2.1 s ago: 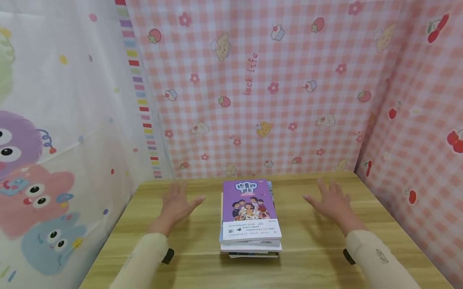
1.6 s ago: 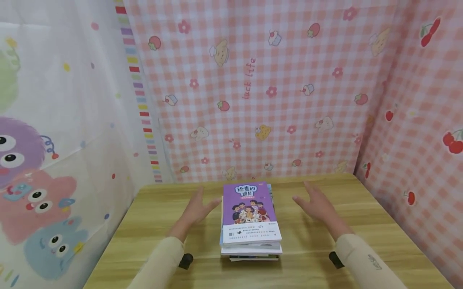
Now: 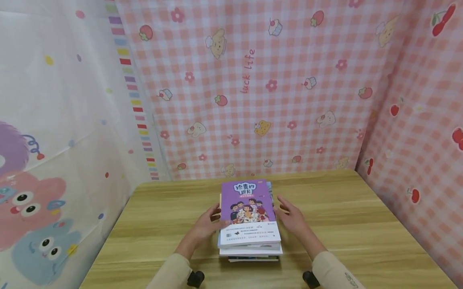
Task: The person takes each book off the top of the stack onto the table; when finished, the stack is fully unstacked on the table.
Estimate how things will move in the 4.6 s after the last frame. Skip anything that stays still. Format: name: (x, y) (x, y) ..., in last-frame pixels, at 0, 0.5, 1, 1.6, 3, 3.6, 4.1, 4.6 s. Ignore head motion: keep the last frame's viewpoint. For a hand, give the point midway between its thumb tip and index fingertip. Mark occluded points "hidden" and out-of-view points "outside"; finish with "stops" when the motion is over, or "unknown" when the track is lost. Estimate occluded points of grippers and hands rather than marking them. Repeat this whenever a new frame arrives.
purple book with children on the cover: (248, 210) (245, 210) (245, 210) (237, 209) (190, 194) (198, 201) stops
left hand: (224, 208) (224, 208) (225, 210) (215, 208) (172, 195) (179, 198) (188, 196) (203, 198)
right hand: (273, 199) (271, 203) (270, 206) stops

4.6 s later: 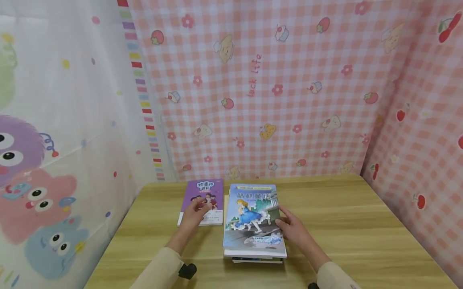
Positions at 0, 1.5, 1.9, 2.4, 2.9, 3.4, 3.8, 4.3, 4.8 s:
blue fairy tale book: (254, 217) (253, 216) (250, 216) (241, 217) (238, 219) (238, 221) (238, 216) (203, 192) (165, 193)
left hand: (208, 199) (229, 214) (227, 214) (220, 216) (217, 215) (214, 225) (212, 217) (180, 200) (146, 200)

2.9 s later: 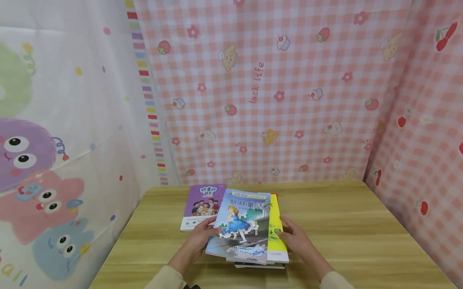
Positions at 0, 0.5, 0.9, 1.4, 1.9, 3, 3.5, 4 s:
blue fairy tale book: (241, 223) (241, 225) (240, 219) (206, 196) (169, 196) (162, 208) stops
left hand: (220, 219) (217, 229) (215, 221) (184, 204) (151, 204) (143, 208) (162, 195) (192, 194)

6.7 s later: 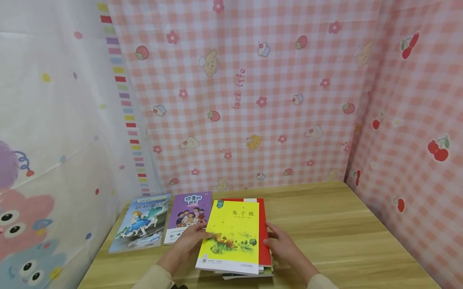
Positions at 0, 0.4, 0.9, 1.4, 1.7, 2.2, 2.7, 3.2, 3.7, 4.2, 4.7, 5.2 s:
yellow book: (231, 234) (232, 233) (221, 232) (196, 244) (185, 257) (179, 271) (181, 272) (183, 273) stops
red book: (265, 233) (265, 233) (265, 233) (265, 233) (265, 233) (265, 233) (265, 233) (265, 233) (265, 233) (265, 233) (265, 233) (241, 230)
left hand: (211, 225) (211, 220) (200, 220) (175, 234) (163, 251) (158, 268) (159, 273) (161, 272) (160, 260) (183, 235) (208, 217) (222, 218)

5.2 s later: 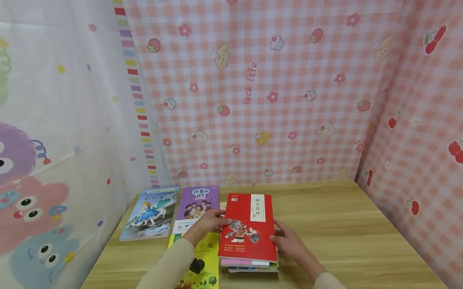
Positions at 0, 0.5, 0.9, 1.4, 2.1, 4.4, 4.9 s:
red book: (248, 226) (245, 225) (236, 223) (232, 223) (220, 222) hidden hidden
left hand: (229, 213) (226, 213) (219, 210) (215, 209) (202, 207) unknown

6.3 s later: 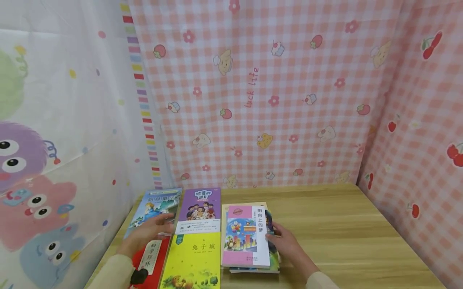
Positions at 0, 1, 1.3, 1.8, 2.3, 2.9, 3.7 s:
pink and white book: (246, 234) (246, 234) (250, 232) (260, 231) (261, 231) (274, 219) (294, 209)
left hand: (176, 217) (225, 225) (229, 226) (235, 225) (235, 232) stops
right hand: (267, 224) (269, 224) (270, 224) (273, 226) (276, 228) (288, 216) (305, 206)

